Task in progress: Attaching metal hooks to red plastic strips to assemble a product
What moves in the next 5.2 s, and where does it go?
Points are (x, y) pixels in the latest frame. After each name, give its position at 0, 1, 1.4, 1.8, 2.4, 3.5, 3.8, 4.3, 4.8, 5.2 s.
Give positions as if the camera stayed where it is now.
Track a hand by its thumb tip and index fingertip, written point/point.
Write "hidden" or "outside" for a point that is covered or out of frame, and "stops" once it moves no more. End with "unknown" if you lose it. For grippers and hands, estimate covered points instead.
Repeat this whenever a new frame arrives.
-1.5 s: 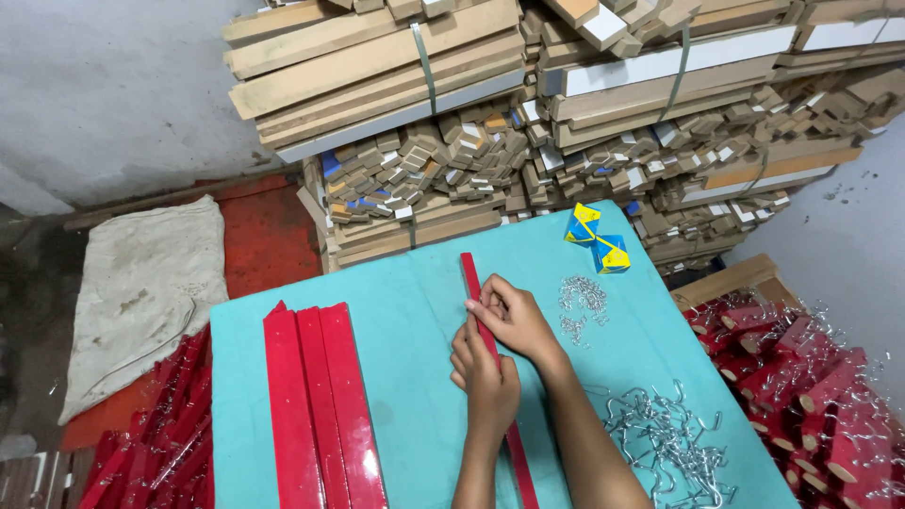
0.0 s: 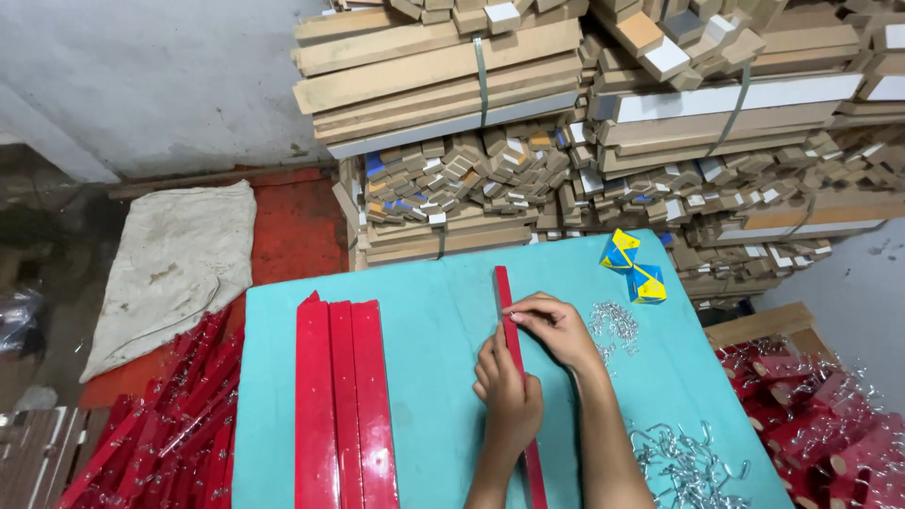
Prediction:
small metal screw eye: hidden hidden hidden hidden (595, 332) (573, 318) (541, 402) (539, 450) (545, 473) (543, 474)
left hand: (526, 383)/(501, 327) (525, 380)/(500, 325) (526, 383)/(504, 329) (527, 372)/(505, 325) (509, 366)/(485, 321) (536, 427)/(504, 377) outside/(519, 467) outside/(526, 455) stops
right hand: (515, 317)/(505, 310) (508, 313)/(519, 322) (510, 317)/(521, 329) (511, 319)/(520, 333) (594, 343)/(590, 338) (574, 318)/(576, 315) (541, 402)/(540, 394) (544, 455)/(542, 448) (554, 472)/(549, 473) (550, 474)/(545, 474)

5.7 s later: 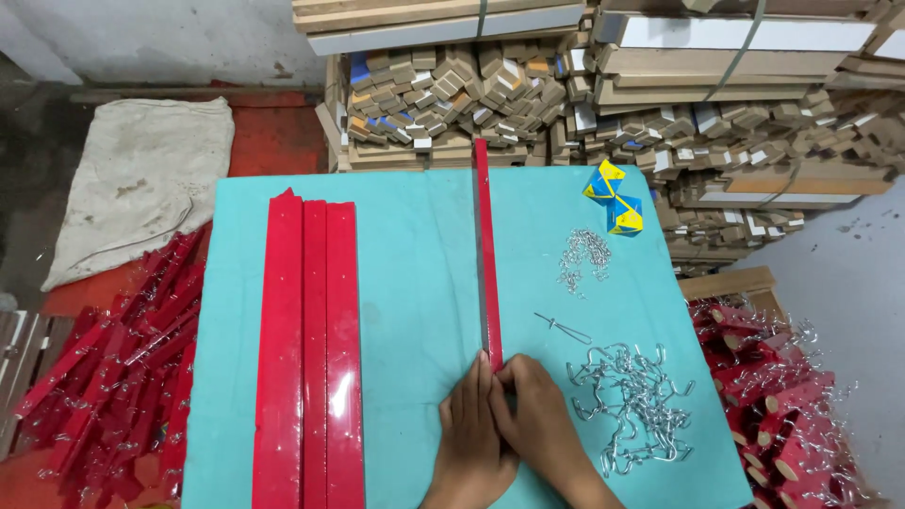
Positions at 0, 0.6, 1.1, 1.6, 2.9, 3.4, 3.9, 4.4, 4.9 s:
right hand: (492, 380)/(504, 392) (503, 379)/(498, 382) (493, 375)/(505, 386) (502, 383)/(490, 377) (496, 373)/(512, 382) (505, 379)/(493, 374) (494, 381)/(508, 389) (499, 377)/(513, 392) (493, 376)/(507, 383)

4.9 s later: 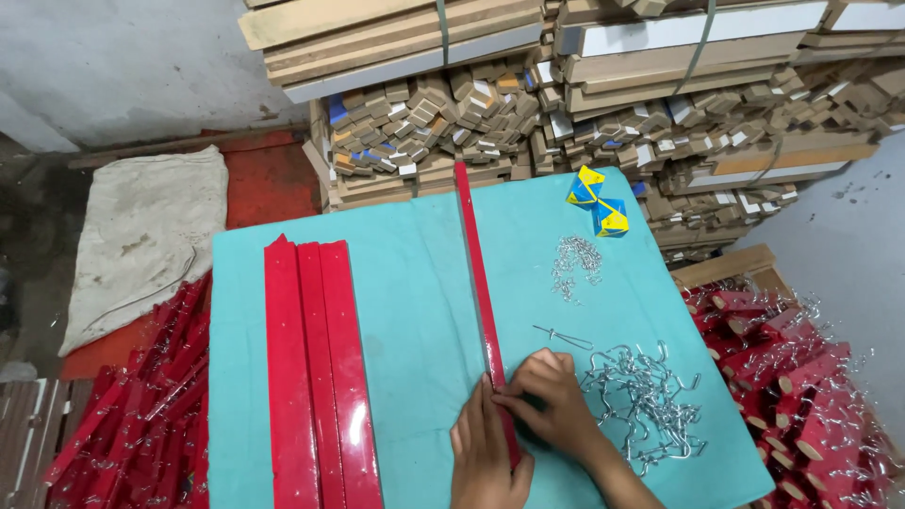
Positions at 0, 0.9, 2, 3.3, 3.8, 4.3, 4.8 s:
red plastic strip: (484, 308) (482, 306) (482, 309) (465, 315) stops
metal wire hook: hidden hidden hidden (619, 388) (618, 383) (521, 444) (503, 431)
left hand: (524, 456)/(489, 385) (524, 458)/(484, 383) (515, 453)/(484, 382) (495, 440)/(459, 379) (509, 453)/(469, 386) stops
right hand: (496, 396)/(511, 401) (496, 395)/(506, 397) (497, 395)/(515, 399) (587, 387)/(587, 379) (601, 379)/(609, 376) (510, 442)/(504, 442) (509, 436)/(502, 434)

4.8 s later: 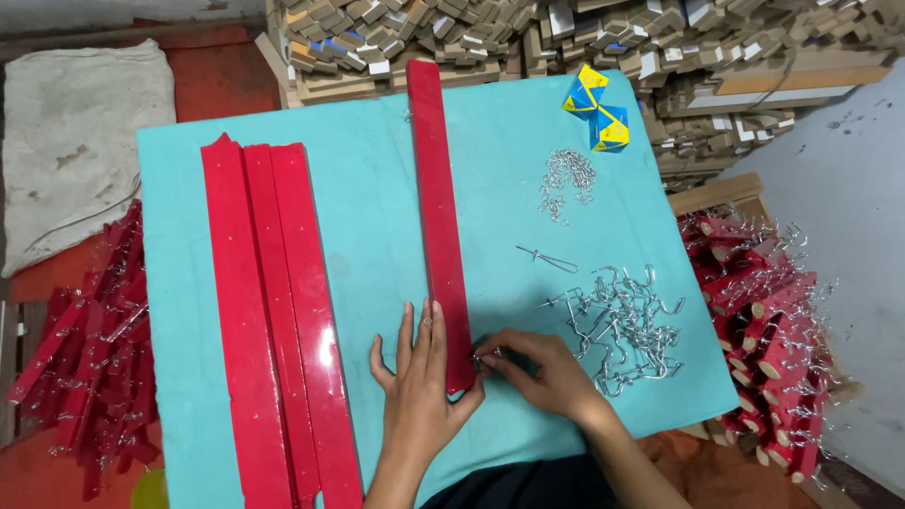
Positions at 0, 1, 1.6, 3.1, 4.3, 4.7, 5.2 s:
red plastic strip: (441, 226) (445, 247) (446, 258) (447, 270) (450, 286) stops
metal wire hook: (484, 356) (482, 434) stops
metal wire hook: (557, 300) (555, 306) (486, 315) (459, 351) stops
metal wire hook: hidden hidden hidden (595, 296) (592, 286) (565, 302) (487, 309)
metal wire hook: hidden hidden hidden (600, 299) (599, 293) (574, 303) (512, 324)
metal wire hook: hidden hidden hidden hidden (589, 297) (566, 310) (550, 321)
left hand: (482, 380)/(438, 307) (485, 396)/(439, 329) (504, 410)/(442, 318) (512, 441)/(439, 318) (583, 359)/(561, 293) (567, 319)/(569, 291) (491, 311)/(507, 288)
right hand: (486, 359)/(479, 357) (560, 309)/(561, 306) (498, 319)/(481, 315) (596, 301)/(601, 305) (609, 286)/(605, 291) (577, 314)/(572, 311) (525, 350)/(523, 311)

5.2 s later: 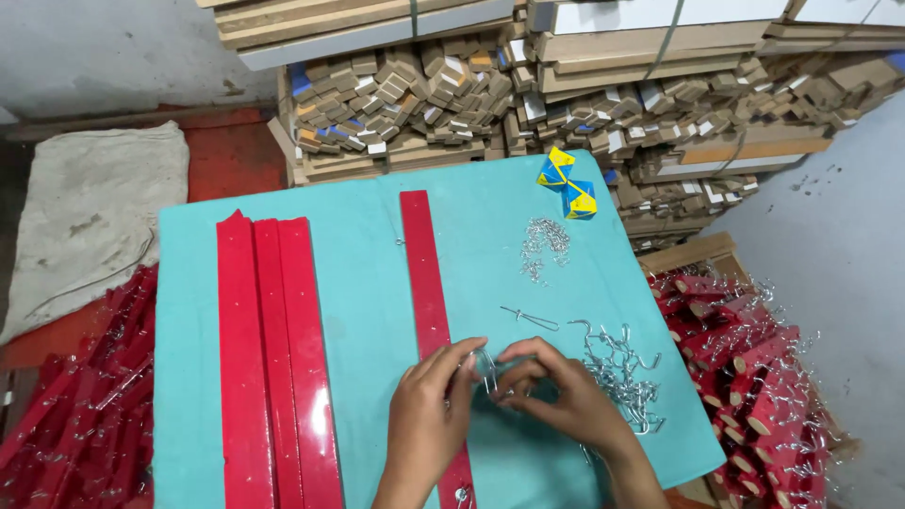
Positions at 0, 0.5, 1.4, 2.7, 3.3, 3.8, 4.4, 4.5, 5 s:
metal wire hook: (467, 362) (415, 356) (423, 360) hidden (428, 322) stops
metal wire hook: (491, 376) (459, 324) (443, 322) (427, 297) (432, 247) (429, 253) (418, 253) stops
metal wire hook: (530, 373) (515, 383) (515, 383) (515, 383) (515, 383) (515, 383) (515, 383) (515, 383) (507, 384)
left hand: (469, 364)/(484, 342) (414, 365)/(419, 338) (416, 369)/(412, 342) (417, 285)/(422, 269) (422, 295)/(413, 263) (442, 298)/(407, 255) (449, 299)/(407, 256) (449, 299)/(407, 255) (448, 273)/(396, 229)
right hand: (503, 401)/(500, 363) (449, 336)/(439, 321) (447, 317)/(449, 320) (438, 299)/(439, 293) (438, 253)/(440, 249) (439, 255)/(442, 253) (429, 259)/(422, 256) (424, 262)/(423, 257) (509, 393)/(515, 381)

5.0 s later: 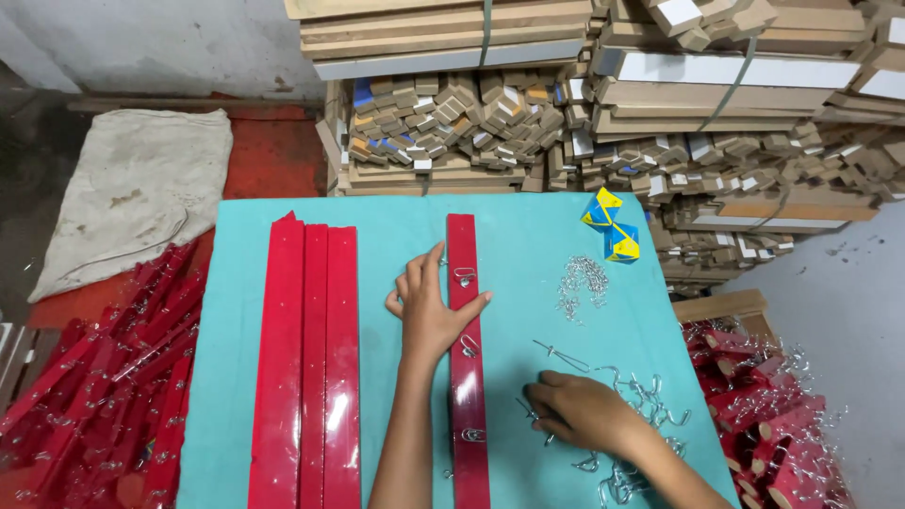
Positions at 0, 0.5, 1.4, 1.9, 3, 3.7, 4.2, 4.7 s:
metal wire hook: (534, 416) (502, 285) (466, 259) (477, 222) (472, 210) (457, 214) stops
left hand: (490, 296)/(443, 246) (484, 281)/(483, 248) (455, 261)/(458, 277) (450, 259)/(435, 235) (464, 266)/(450, 237) (466, 266)/(446, 237) (458, 265)/(447, 238) (467, 268)/(438, 233)
right hand: (535, 424)/(542, 413) (510, 299)/(509, 297) (467, 263)/(477, 252) (476, 224)/(475, 228) (467, 214)/(468, 221) (455, 221)/(460, 228) (481, 202)/(460, 206) (467, 209)/(461, 212)

